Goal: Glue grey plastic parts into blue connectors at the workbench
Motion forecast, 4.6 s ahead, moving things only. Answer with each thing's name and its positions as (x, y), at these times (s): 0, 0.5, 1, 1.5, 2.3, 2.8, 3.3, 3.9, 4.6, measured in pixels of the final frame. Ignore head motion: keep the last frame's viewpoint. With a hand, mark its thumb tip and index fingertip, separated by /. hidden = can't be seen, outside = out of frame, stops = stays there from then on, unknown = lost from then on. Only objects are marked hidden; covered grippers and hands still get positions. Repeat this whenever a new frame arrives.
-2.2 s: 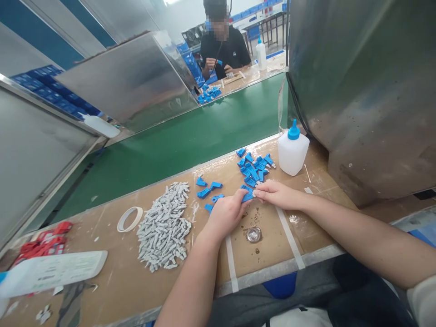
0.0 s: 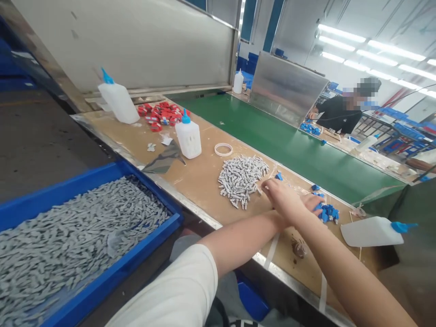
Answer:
blue plastic connector: hidden (314, 201) (316, 201) (316, 205) (314, 205) (317, 214) (319, 219) (317, 223) (316, 219)
small grey plastic part: (261, 185) (317, 241) (305, 244) (305, 245) (319, 238) (333, 221) (327, 223) (318, 227) (319, 223)
left hand: (318, 207)/(327, 204) (317, 190)/(316, 205) (326, 197)/(322, 208) (330, 205)/(324, 206) (323, 202)/(311, 211) (322, 207)/(311, 216) (322, 213)/(310, 221) (321, 216)/(310, 224) (323, 210)/(312, 219)
right hand: (263, 189)/(262, 192) (320, 242)/(313, 242) (311, 247)/(303, 243) (312, 247)/(306, 245) (323, 238)/(317, 237) (338, 223)/(332, 221) (331, 226)/(325, 226) (321, 230)/(320, 238) (321, 228)/(315, 231)

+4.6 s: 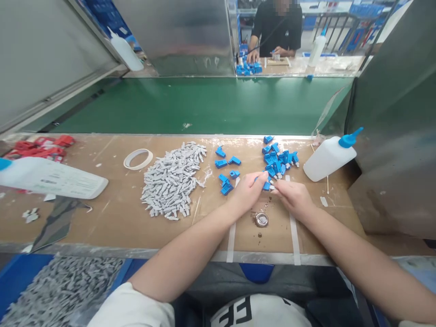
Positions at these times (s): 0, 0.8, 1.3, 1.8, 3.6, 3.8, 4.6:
white glue bottle with blue nozzle: (330, 157) (325, 179) (308, 217) (309, 216) (323, 161) stops
blue plastic connector: hidden hidden hidden hidden hidden (219, 184) (241, 156)
left hand: (267, 172)/(261, 188) (221, 145)/(233, 145) (202, 138)/(221, 147) (203, 138)/(223, 149) unknown
right hand: (274, 192)/(273, 194) (307, 184)/(329, 164) (322, 226)/(304, 210) (320, 224)/(303, 207) unknown

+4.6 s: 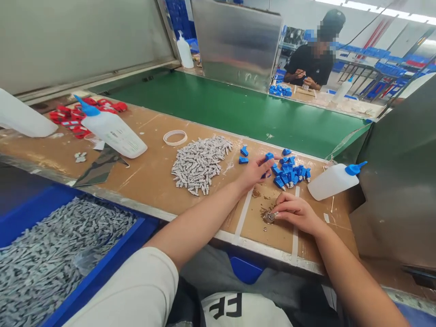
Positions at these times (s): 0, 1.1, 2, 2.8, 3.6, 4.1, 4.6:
blue plastic connector: (269, 157) (279, 183) (277, 186) (279, 185) (284, 182) hidden hidden
small grey plastic part: (271, 214) (290, 186) (282, 189) (283, 187) hidden hidden hidden
blue plastic connector: hidden hidden hidden hidden (260, 162) (265, 163) (271, 164)
small grey plastic part: hidden hidden hidden hidden hidden (225, 147) (237, 137)
left hand: (277, 161)/(278, 162) (282, 174)/(272, 187) (278, 174)/(270, 187) (280, 172)/(273, 187) (266, 166)/(264, 157) unknown
right hand: (276, 217)/(270, 215) (292, 187)/(291, 186) (283, 191)/(282, 200) (283, 188)/(282, 200) (287, 177)/(296, 193) (228, 151)/(228, 153) (236, 139)/(236, 139)

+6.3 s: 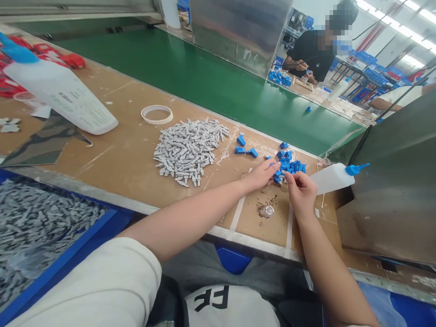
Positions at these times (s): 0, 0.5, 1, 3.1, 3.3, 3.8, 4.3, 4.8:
small grey plastic part: (284, 174) (285, 173) (278, 181) hidden hidden hidden hidden hidden
blue plastic connector: hidden hidden hidden (270, 151) (272, 154) (272, 164) (271, 163) (276, 174)
small grey plastic part: hidden hidden hidden (270, 164) (292, 190) (269, 209) (284, 186) (283, 176)
left hand: (283, 162)/(276, 171) (281, 163)/(273, 173) (274, 166)/(268, 177) (274, 149)/(276, 156) (281, 154)/(275, 159) (278, 160)/(273, 169) (276, 161)/(269, 172) (277, 164)/(270, 174)
right hand: (287, 174)/(289, 185) (286, 175)/(282, 186) (277, 181)/(277, 192) (268, 164)/(262, 165) (298, 198)/(288, 193) (274, 213)/(268, 215) (289, 189)/(284, 186) (284, 179)/(280, 177)

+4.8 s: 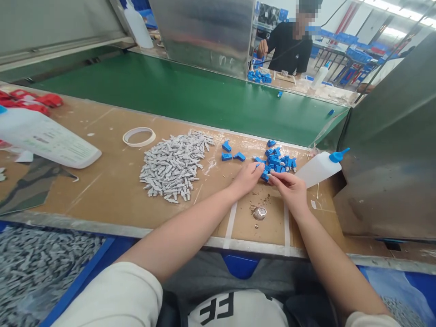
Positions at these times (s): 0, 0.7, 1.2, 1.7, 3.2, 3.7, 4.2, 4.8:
blue plastic connector: (239, 156) (239, 156) (239, 156) (239, 156) (250, 159) (250, 160) (250, 160) (256, 162)
small grey plastic part: hidden hidden hidden hidden hidden hidden (195, 131) (283, 201)
left hand: (263, 164)/(258, 175) (263, 170)/(258, 181) (265, 169)/(260, 179) (268, 183)/(267, 178) (249, 163)/(246, 160) unknown
right hand: (271, 178)/(269, 177) (268, 183)/(271, 194) (268, 181)/(271, 192) (276, 178)/(274, 191) (279, 178)/(274, 187) (203, 143)/(203, 146) (204, 136)/(200, 133) (282, 202)/(284, 205)

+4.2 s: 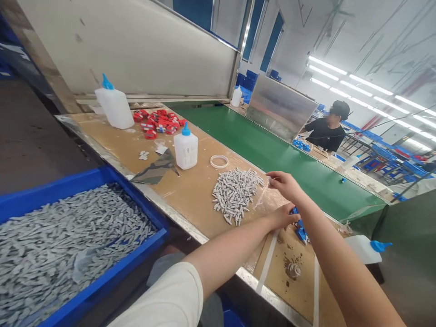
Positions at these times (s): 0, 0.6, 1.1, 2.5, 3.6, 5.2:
blue plastic connector: (294, 212) (301, 217) (301, 217) (306, 232) (304, 236) hidden
small grey plastic part: (266, 175) (319, 266) (314, 264) (322, 238) (310, 240) hidden
left hand: (303, 218)/(303, 213) (311, 224)/(310, 216) (312, 221)/(308, 222) (310, 240)/(312, 234) (305, 228)/(294, 235) (287, 193)/(282, 199)
right hand: (272, 181)/(266, 177) (319, 267)/(318, 271) (317, 266)/(313, 266) (327, 237)/(320, 241) (309, 240)/(307, 253) (261, 185)/(264, 186)

